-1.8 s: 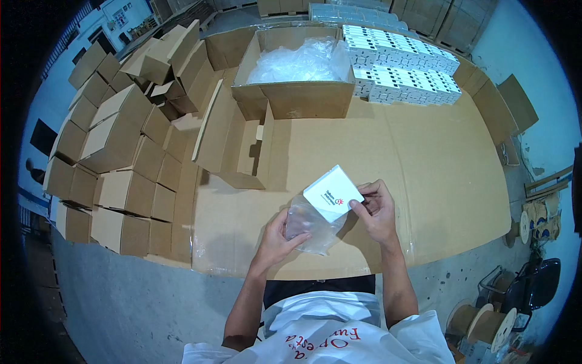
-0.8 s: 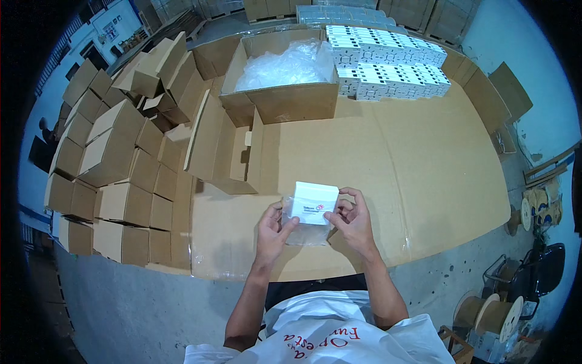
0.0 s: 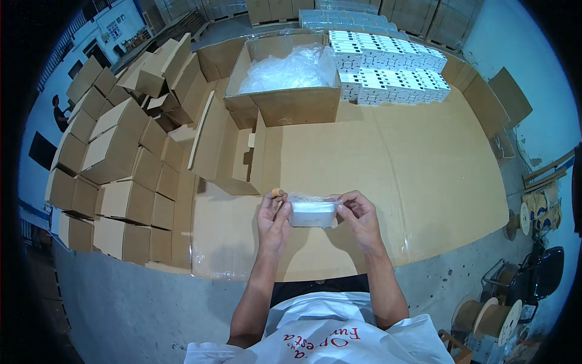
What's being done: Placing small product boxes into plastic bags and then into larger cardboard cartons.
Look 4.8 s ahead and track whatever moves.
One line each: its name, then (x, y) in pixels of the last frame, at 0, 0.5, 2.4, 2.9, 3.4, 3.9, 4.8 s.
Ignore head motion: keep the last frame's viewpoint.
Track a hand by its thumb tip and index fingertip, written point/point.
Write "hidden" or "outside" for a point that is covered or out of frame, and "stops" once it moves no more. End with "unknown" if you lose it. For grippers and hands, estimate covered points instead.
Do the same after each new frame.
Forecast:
small white product box with red logo: (313, 213) (317, 208) (297, 187) (240, 117) (241, 124) (241, 128) (245, 118)
clear plastic bag: (313, 211) (317, 204) (294, 191) (237, 117) (239, 124) (239, 127) (245, 117)
left hand: (287, 205)/(278, 191) (291, 208)/(280, 187) (261, 228)/(248, 209) (232, 225)/(221, 209) (229, 220)/(219, 203) (234, 219)/(223, 202) (290, 218)/(288, 200)
right hand: (336, 206)/(338, 204) (342, 204)/(346, 182) (297, 199)/(292, 188) (233, 123)/(231, 111) (232, 125)/(229, 118) (231, 124)/(233, 121) (366, 135)/(366, 117)

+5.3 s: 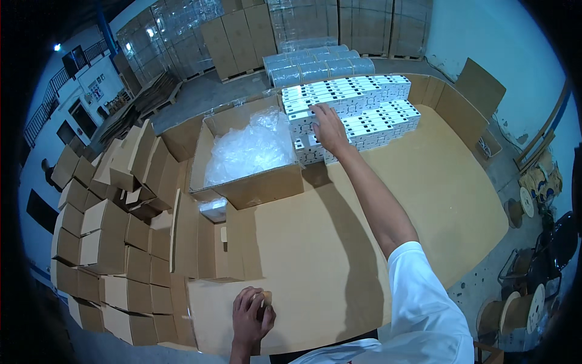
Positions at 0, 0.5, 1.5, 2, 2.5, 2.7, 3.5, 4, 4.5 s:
small white product box with red logo: (303, 116) (331, 147) (291, 279) stops
clear plastic bag: hidden hidden hidden hidden hidden hidden (309, 125) (242, 170) (256, 313)
left hand: (268, 309)/(264, 296) (265, 309)/(262, 298) (274, 300)/(269, 284) (277, 302)/(272, 287) (266, 319)/(255, 301) (268, 320)/(263, 307) (297, 121)/(313, 119) (231, 182)/(224, 173) (237, 311)/(234, 302)
right hand: (315, 125)/(312, 108) (341, 159)/(338, 147) (299, 297)/(297, 284) (300, 300)/(300, 286) (311, 311)/(310, 291) (324, 310)/(326, 287) (341, 297)/(342, 274) (329, 316)/(330, 294) (313, 335)/(318, 308)

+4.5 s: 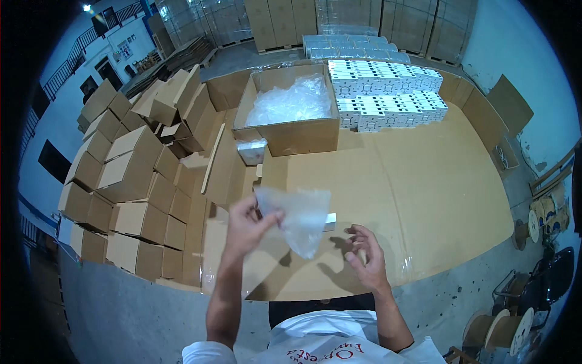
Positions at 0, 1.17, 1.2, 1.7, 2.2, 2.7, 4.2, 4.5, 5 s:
small white product box with red logo: (329, 221) (329, 221) (329, 221) (329, 221) (329, 221) (329, 221) (319, 235) (317, 238) (322, 234)
clear plastic bag: (298, 218) (313, 260) (314, 260) (313, 276) (314, 270) (310, 261) (308, 256) (311, 259) (320, 255)
left hand: (281, 214)/(279, 205) (301, 252)/(293, 241) (299, 251)/(289, 239) (312, 265)/(311, 253) (306, 260)/(304, 244) (302, 269)/(292, 246) (301, 256)/(295, 238) (303, 245)/(300, 235) (301, 237)/(294, 223)
right hand: (343, 257)/(351, 231) (325, 255)/(326, 249) (324, 256)/(326, 250) (325, 263)/(327, 259) (329, 256)/(328, 251) (330, 232)/(329, 221) (333, 230)/(338, 226) (330, 232)/(337, 217) (333, 238)/(344, 220)

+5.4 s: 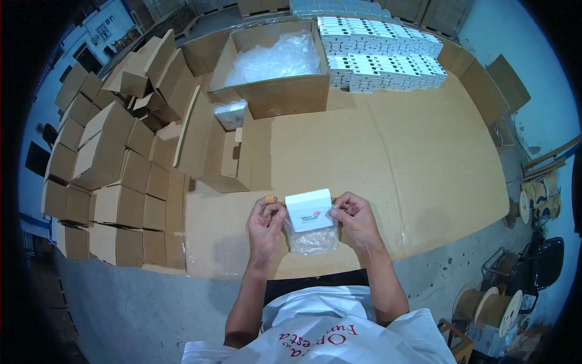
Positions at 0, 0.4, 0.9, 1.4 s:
left hand: (283, 213)/(275, 198) (282, 214)/(271, 202) (282, 212)/(276, 208) (301, 224)/(299, 206)

